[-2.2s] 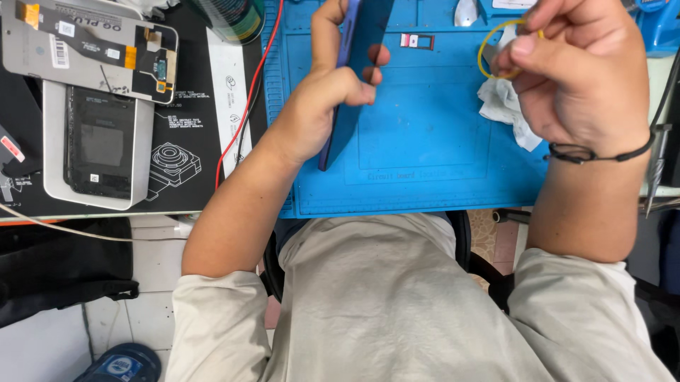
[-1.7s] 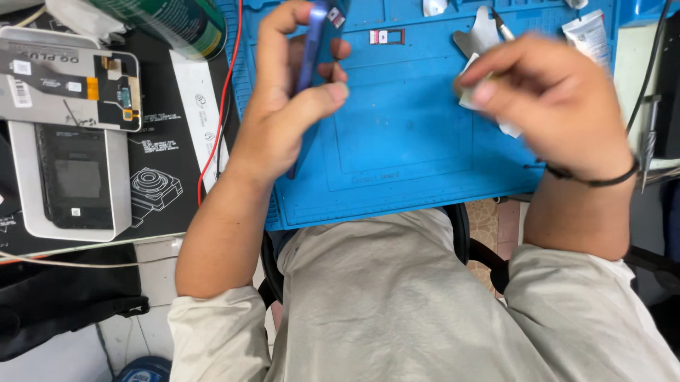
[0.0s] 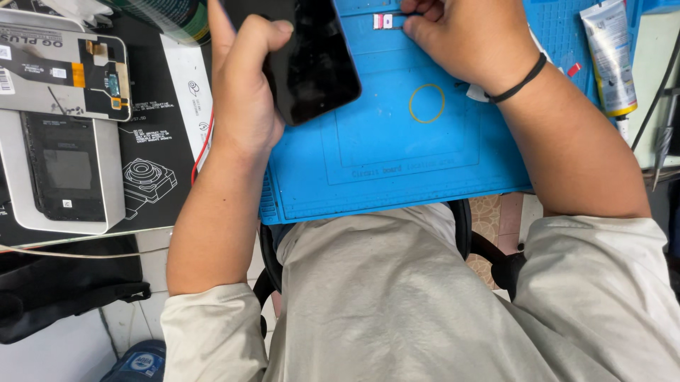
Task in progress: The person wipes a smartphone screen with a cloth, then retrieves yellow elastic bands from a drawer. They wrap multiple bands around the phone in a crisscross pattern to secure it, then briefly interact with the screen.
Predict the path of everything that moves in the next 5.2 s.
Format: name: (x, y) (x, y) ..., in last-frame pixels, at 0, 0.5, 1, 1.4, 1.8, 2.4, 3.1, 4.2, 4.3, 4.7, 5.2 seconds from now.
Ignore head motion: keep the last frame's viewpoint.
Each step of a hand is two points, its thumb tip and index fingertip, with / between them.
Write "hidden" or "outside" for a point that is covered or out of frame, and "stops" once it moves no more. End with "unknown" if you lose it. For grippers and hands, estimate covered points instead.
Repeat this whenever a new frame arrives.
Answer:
blue smartphone: (301, 42) (303, 49) (308, 50) (310, 55) (312, 57) (315, 62) (323, 71) (301, 37) (306, 37) (366, 49) (376, 78)
SIM card tray: (390, 21) (391, 28) (391, 34) (376, 82) (374, 81) (374, 96) hidden hidden hidden hidden hidden
yellow rubber band: (427, 103) (427, 103) (427, 103) (427, 103) (427, 103) (427, 103) hidden (433, 24) (414, 21) outside outside
left hand: (280, 31)/outside (302, 39)/outside (317, 35)/outside (318, 37)/outside (321, 39)/outside (326, 41)/outside (341, 59)/(310, 7) (325, 45)/(303, 34) (320, 56)/(298, 31) (238, 91)/(341, 52) (354, 117)/(388, 144)

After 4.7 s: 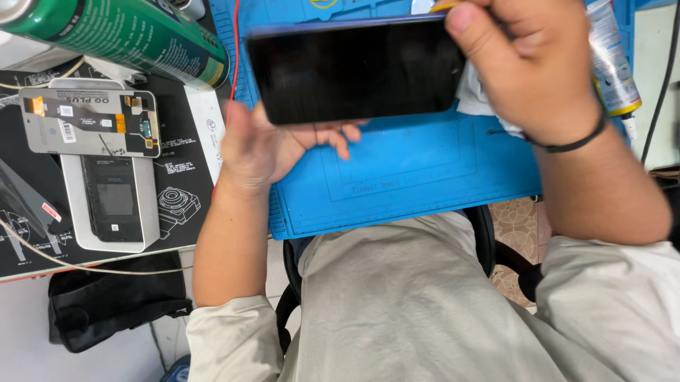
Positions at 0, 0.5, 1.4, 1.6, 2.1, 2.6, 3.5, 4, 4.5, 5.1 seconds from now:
blue smartphone: (356, 70) (369, 94) (356, 80) (357, 82) (367, 80) (310, 52) (374, 19) (366, 46) (371, 69) (371, 72)
yellow rubber band: (443, 6) (452, 5) (465, 3) (453, 31) (415, 51) (334, 77) (407, 104) (397, 68) (403, 59) (394, 60)
left hand: (242, 113)/(333, 74) (350, 130)/(387, 153) (352, 120)/(371, 111) (355, 125)/(374, 113) (367, 144)/(376, 56) (322, 110)/(305, 38) (384, 111)/(368, 26) (358, 103)/(352, 38) (352, 115)/(375, 70) (364, 135)/(365, 58)
right hand: (457, 19)/(442, 14) outside (471, 7)/(483, 15) (465, 27)/(472, 41) (412, 98)/(422, 18) (395, 162)/(402, 133) (364, 127)/(340, 92) (403, 19)/outside (416, 47)/(404, 6) (433, 61)/outside

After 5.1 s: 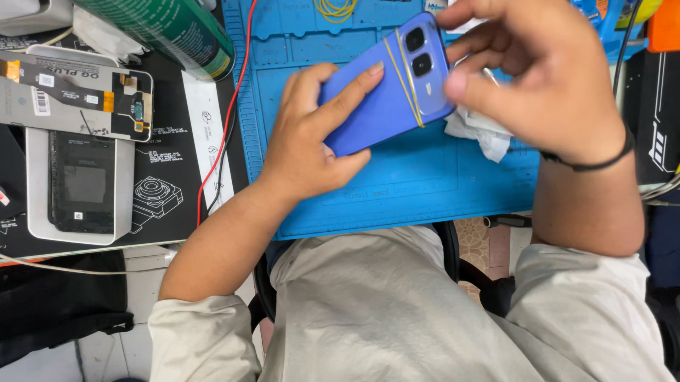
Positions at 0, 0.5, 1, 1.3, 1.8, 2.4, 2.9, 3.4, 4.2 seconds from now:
blue smartphone: (382, 87) (402, 109) (414, 108) (409, 113) (412, 104) (385, 99) (393, 102) (385, 103) (380, 98)
yellow rubber band: (404, 79) (419, 96) (404, 100) (426, 112) (414, 106) (391, 71) (400, 74) (393, 67) (378, 53)
left hand: (362, 146)/(378, 73) (395, 119)/(392, 104) (402, 122)/(397, 104) (406, 127)/(395, 116) (404, 125)/(406, 84) (362, 91)/(346, 40) (369, 91)/(356, 44) (360, 92)/(344, 75) (365, 93)/(354, 54)
right hand: (446, 82)/(447, 25) (419, 80)/(426, 53) (412, 109)/(422, 79) (417, 113)/(415, 97) (421, 86)/(426, 72) (441, 88)/(447, 60) (451, 79)/(454, 54) (423, 98)/(419, 88) (408, 123)/(412, 118)

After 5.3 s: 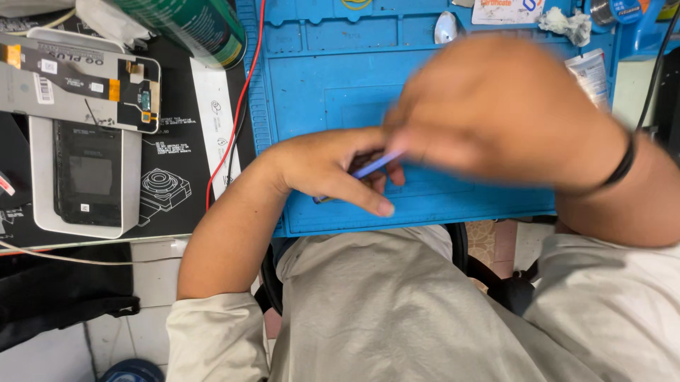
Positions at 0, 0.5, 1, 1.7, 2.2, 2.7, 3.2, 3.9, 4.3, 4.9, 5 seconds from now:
blue smartphone: (382, 161) (393, 148) (387, 129) (387, 119) (334, 62) (338, 55) (373, 50) (398, 91) (397, 103) (399, 113) (401, 122)
yellow rubber band: hidden (320, 193) (320, 188) (314, 171) (309, 159) (313, 159) hidden hidden hidden hidden hidden
yellow rubber band: hidden hidden hidden (459, 35) (375, 101) (413, 104) (421, 72) (430, 90) (418, 98) (423, 110) (424, 119)
left hand: (382, 213)/(419, 147) (381, 199)/(423, 128) (384, 177)/(418, 101) (379, 169)/(402, 90) (345, 128)/(334, 25) (345, 117)/(339, 14) (386, 117)/(344, 30) (375, 140)/(412, 88) (375, 147)/(415, 96) (373, 170)/(408, 101) (374, 182)/(410, 105)
right hand: (405, 140)/(411, 126) outside outside (466, 101)/(460, 53) (404, 200)/(414, 177) (517, 234)/(499, 204) (408, 89)/outside (442, 80)/(442, 41) (439, 100)/(430, 50) (466, 88)/(461, 43) (466, 138)/(461, 75)

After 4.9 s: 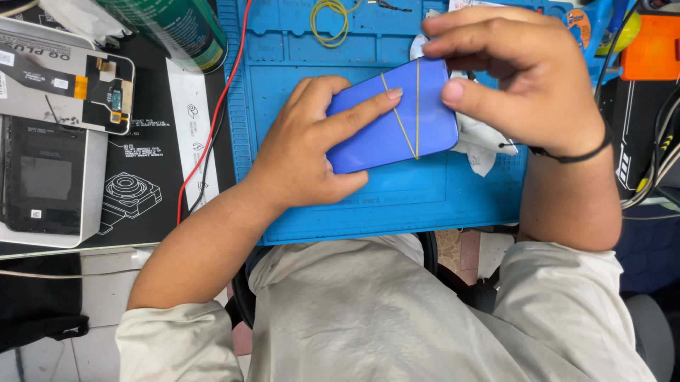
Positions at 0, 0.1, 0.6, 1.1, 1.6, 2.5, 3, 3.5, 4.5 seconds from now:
blue smartphone: (385, 115) (387, 123) (395, 116) (403, 129) (404, 119) (385, 91) (375, 92) (375, 103) (414, 127)
yellow rubber band: hidden hidden hidden hidden hidden (359, 158) (371, 169) (372, 181) hidden
yellow rubber band: (407, 111) (408, 120) (400, 110) (426, 110) (411, 114) (391, 64) (378, 57) (377, 66) hidden
left hand: (360, 170)/(395, 102) (361, 181)/(397, 106) (406, 136)/(389, 119) (396, 118)/(378, 59) (406, 130)/(398, 88) (366, 84)/(345, 19) (389, 111)/(347, 25) (395, 129)/(354, 29) unknown
right hand: (448, 90)/(442, 50) (448, 136)/(444, 77) (416, 113)/(423, 82) (406, 129)/(405, 98) (423, 90)/(431, 68) (438, 86)/(437, 33) (410, 97)/(420, 79) (411, 106)/(415, 89) (403, 128)/(427, 110)

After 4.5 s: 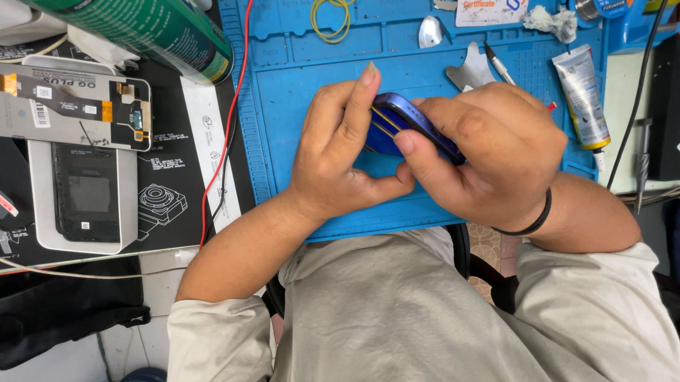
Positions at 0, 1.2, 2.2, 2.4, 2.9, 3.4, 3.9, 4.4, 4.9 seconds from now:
blue smartphone: (409, 127) (347, 65) (395, 107) (399, 106) (332, 58) (350, 65) (315, 41) (289, 45) (281, 53)
yellow rubber band: hidden (295, 15) (386, 107) (394, 104) outside (348, 24) (301, 2) (244, 10) (194, 24)
yellow rubber band: hidden (374, 119) hidden hidden (344, 141) (349, 141) (331, 125) (318, 107) (315, 100)
yellow rubber band: hidden hidden hidden hidden outside outside (358, 20) (329, 35) (306, 51)
right hand: (398, 128)/(420, 109) (391, 128)/(391, 98) (373, 4)/outside (369, 4)/outside outside (456, 36)/outside (363, 110)/(327, 27) (370, 97)/(345, 48) (433, 71)/(430, 48)

